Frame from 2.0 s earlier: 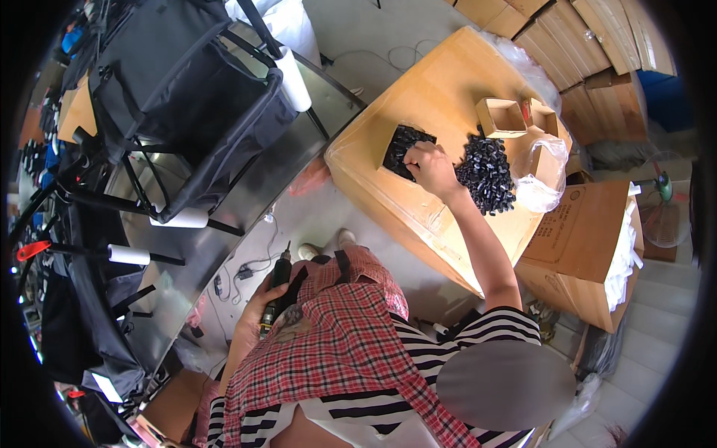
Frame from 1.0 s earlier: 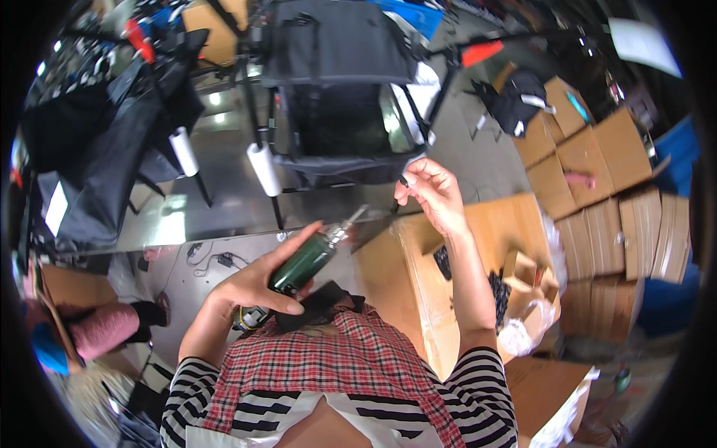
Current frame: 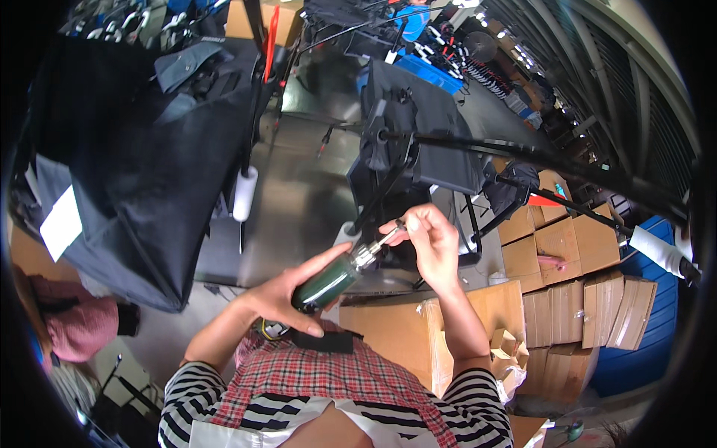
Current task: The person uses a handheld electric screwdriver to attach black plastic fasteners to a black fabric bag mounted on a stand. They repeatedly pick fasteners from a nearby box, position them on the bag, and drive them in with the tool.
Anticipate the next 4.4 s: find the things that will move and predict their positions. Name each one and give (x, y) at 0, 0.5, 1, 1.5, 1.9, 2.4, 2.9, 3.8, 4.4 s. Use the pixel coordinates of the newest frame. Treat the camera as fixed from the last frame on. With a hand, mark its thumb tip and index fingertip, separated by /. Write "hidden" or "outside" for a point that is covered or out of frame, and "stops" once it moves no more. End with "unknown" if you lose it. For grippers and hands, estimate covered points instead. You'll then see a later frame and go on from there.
green electric screwdriver: (326, 284) (301, 214) (352, 188) (349, 194) (371, 214) (370, 242) (342, 256) (438, 309) (471, 315)
black fabric bag: (423, 129) (428, 122) (424, 102) (431, 108) (519, 150) (450, 271) (513, 277) (514, 286) (500, 285)
small black plastic fastener: (400, 224) (351, 134) (382, 96) (372, 102) (401, 86) (420, 81) (371, 98) (539, 185) (556, 176)
left hand: (326, 336)/(347, 242) (286, 267)/(310, 171) (356, 213)/(349, 145) (372, 229)/(343, 149) (388, 265)/(353, 144) (386, 304)/(350, 159) (365, 318)/(315, 172) (434, 388)/(447, 221) (479, 370)/(485, 229)
right hand: (407, 217)/(402, 221) (388, 118)/(394, 118) (375, 280)/(379, 275) (385, 104)/(384, 102) (565, 192)/(552, 158) (476, 252)/(470, 245) (568, 158)/(569, 139) (552, 177)/(570, 146) (553, 179)/(564, 145)

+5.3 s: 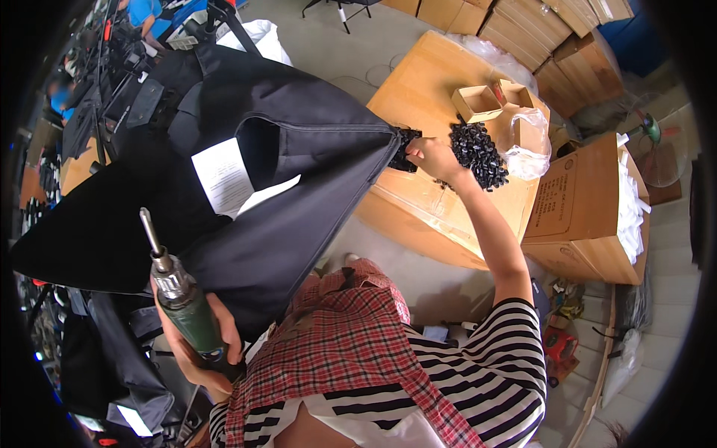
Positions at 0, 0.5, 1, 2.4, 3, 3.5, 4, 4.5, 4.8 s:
green electric screwdriver: (190, 314) (199, 314) (186, 339) (99, 351) (94, 333) (97, 341) (63, 320) (50, 289) (50, 292)
black fabric bag: (247, 179) (247, 179) (247, 179) (158, 228) (172, 182) (165, 187) (164, 186) (145, 214) (133, 225)
small black plastic fastener: hidden hidden (143, 157) (30, 286) (28, 280) hidden hidden hidden hidden
left hand: (232, 380)/(159, 251) (241, 372)/(164, 256) (250, 400)/(152, 269) (127, 387)/(71, 309) (117, 362)/(68, 304) (118, 366)/(70, 317) (76, 336)/(44, 296) (55, 295)/(30, 275) (57, 297)/(30, 278)
right hand: (410, 157)/(409, 154) (403, 154)/(399, 152) (155, 172)/(136, 151) (60, 282)/(54, 275) (55, 189)/(50, 180) (48, 230)/(35, 219) (49, 224)/(45, 204) (45, 236)/(35, 217) unknown

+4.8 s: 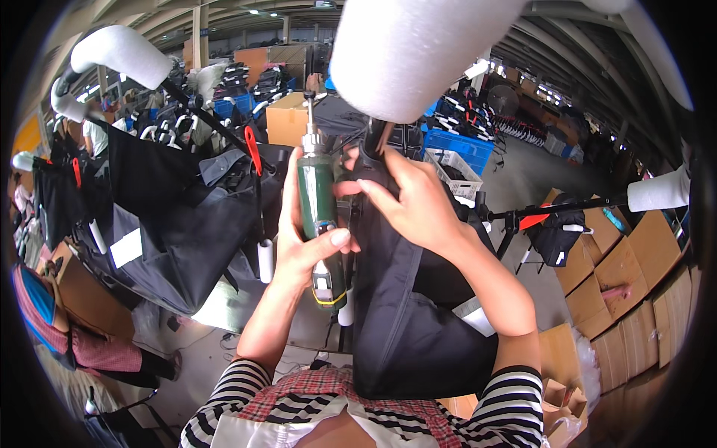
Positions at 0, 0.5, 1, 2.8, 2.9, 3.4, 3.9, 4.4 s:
green electric screwdriver: (318, 205) (325, 292) (336, 291) (386, 296) (385, 296) (387, 296) (389, 293) (393, 291)
black fabric bag: (417, 291) (408, 296) (408, 295) (459, 231) stops
small black plastic fastener: (309, 95) (362, 192) (370, 187) hidden hidden hidden hidden hidden
black strap with buckle: hidden hidden hidden (369, 320) (360, 321) (363, 308) (349, 321) (478, 347)
left hand: (347, 235)/(296, 153) (343, 341)/(323, 238) (357, 334)/(338, 237) (378, 338)/(405, 253) (377, 337)/(405, 253) (374, 337)/(409, 256) (373, 336)/(410, 256) (379, 329)/(409, 254)
right hand: (360, 188)/(360, 154) (381, 189)/(378, 163) (382, 190)/(379, 164) (374, 325)/(372, 317) (364, 329)/(364, 317) (377, 301)/(350, 330) (339, 323)/(345, 317) (504, 341)/(498, 340)

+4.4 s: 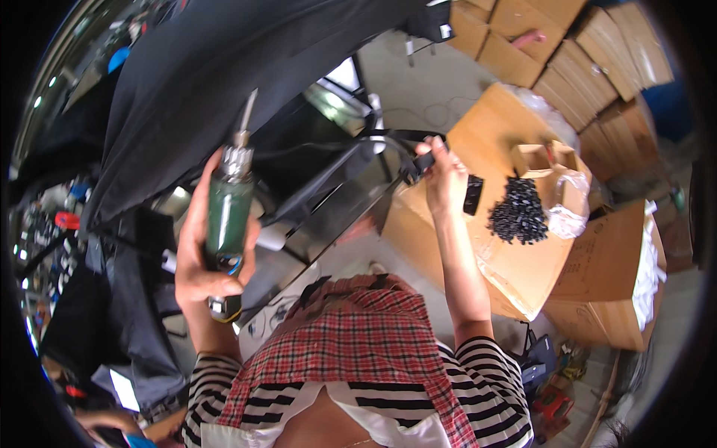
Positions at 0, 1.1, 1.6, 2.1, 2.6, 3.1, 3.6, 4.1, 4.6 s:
black strap with buckle: (412, 166) (418, 188) (368, 197) (311, 209) (304, 239) (373, 170) (453, 88) (465, 150) (385, 210)
left hand: (244, 284)/(224, 156) (247, 277)/(225, 151) (247, 282)/(226, 149) (247, 283)/(224, 152) (248, 285)/(224, 153) (248, 281)/(236, 150) (237, 266)/(223, 150) (238, 261)/(219, 147) (249, 264)/(226, 146)
right hand: (435, 141)/(427, 144) (630, 119)/(621, 112) (404, 168)/(392, 174) (331, 215)/(320, 234) (308, 221)/(296, 248) (401, 170)/(393, 168) (554, 66)/(550, 63) (629, 149)/(627, 142) (588, 97)/(579, 96)

